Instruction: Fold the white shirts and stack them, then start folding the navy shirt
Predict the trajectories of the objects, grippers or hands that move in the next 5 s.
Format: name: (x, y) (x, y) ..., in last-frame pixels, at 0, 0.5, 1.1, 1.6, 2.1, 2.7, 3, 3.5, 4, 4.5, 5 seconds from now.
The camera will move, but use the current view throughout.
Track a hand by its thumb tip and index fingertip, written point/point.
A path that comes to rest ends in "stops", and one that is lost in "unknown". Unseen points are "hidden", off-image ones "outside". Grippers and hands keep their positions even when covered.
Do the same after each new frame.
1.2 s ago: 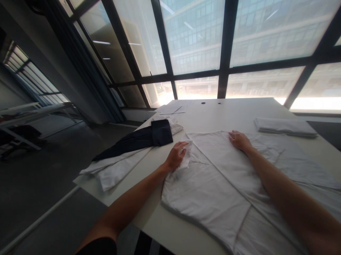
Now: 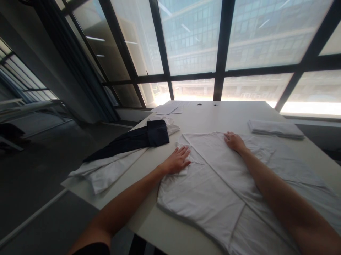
left hand: (190, 162)/(191, 151) (192, 166)/(193, 154) (191, 157)/(191, 148) (190, 160)/(191, 151) (190, 162)/(192, 153) (186, 168)/(188, 155) (182, 151)/(183, 145) (181, 169)/(183, 152) (175, 178)/(178, 167) (177, 175)/(177, 175) (166, 181)/(162, 173)
right hand: (225, 138)/(224, 134) (225, 138)/(224, 134) (225, 138)/(224, 135) (226, 137)/(223, 133) (183, 149)/(178, 145) (186, 149)/(182, 144) stops

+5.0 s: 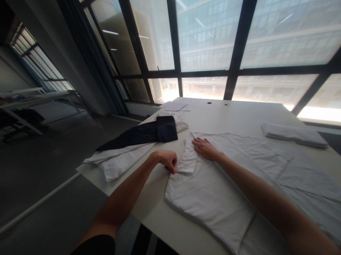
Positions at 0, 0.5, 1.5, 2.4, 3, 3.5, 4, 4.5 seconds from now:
left hand: (174, 177)/(170, 169) (192, 154)/(195, 147) (196, 158)/(197, 147) (188, 180)/(201, 175) (194, 152)/(197, 147) (195, 153)/(195, 145) (193, 151)/(192, 143) (194, 169)/(196, 154)

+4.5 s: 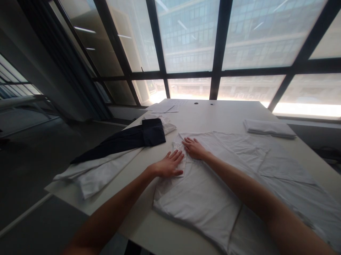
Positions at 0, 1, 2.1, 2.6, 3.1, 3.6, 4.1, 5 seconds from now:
white shirt: (233, 179) (234, 179) (233, 180) (233, 180) (232, 180) (232, 180) (232, 184) (234, 189)
left hand: (183, 172)/(185, 155) (179, 170)/(184, 170) (187, 160)/(187, 149) (184, 155)/(181, 146) (188, 163)/(187, 152) (189, 164)/(187, 151) (188, 164)/(188, 152) (190, 229)/(206, 208)
right hand: (185, 148)/(181, 142) (182, 149)/(178, 141) (186, 147)/(182, 140) (188, 144)/(186, 139) (188, 144)/(186, 139) (186, 144)/(187, 138) (199, 163)/(199, 153) outside/(276, 234)

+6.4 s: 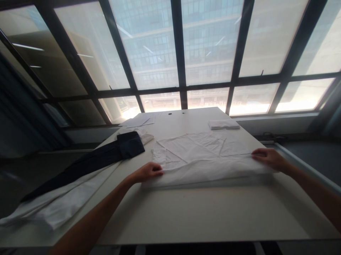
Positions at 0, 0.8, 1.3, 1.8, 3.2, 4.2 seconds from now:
right hand: (251, 157)/(252, 156) (248, 149)/(250, 148) (258, 159)/(256, 153) (262, 162)/(260, 156) (252, 159)/(251, 152) (247, 164)/(243, 164)

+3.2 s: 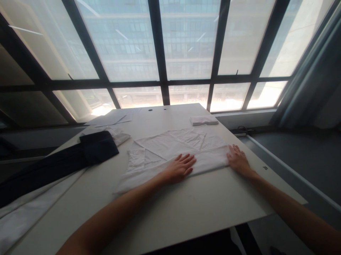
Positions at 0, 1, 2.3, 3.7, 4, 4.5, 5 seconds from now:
white shirt: (180, 154) (180, 154) (181, 168) stops
right hand: (228, 153)/(227, 146) (223, 158)/(220, 158) (236, 176)/(232, 174) (212, 155)/(214, 160) (207, 147)/(206, 152) (211, 146)/(210, 150) (214, 157)/(210, 149)

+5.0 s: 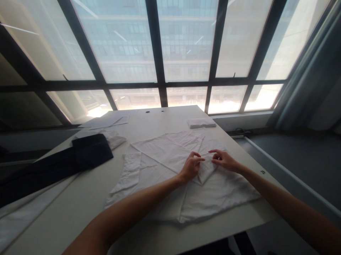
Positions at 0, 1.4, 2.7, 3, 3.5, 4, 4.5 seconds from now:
white shirt: (180, 171) (181, 172) (181, 173) (181, 161) (178, 160) stops
left hand: (199, 164)/(206, 162) (209, 184)/(210, 164) (128, 208)/(135, 207) (130, 181)/(126, 185) (133, 178)/(128, 184) (130, 180)/(126, 183) (154, 172)/(156, 162)
right hand: (212, 161)/(208, 153) (221, 161)/(217, 161) (251, 182)/(250, 183) (236, 154)/(238, 156) (225, 152)/(228, 155) (225, 151)/(228, 154) (209, 153)/(206, 146)

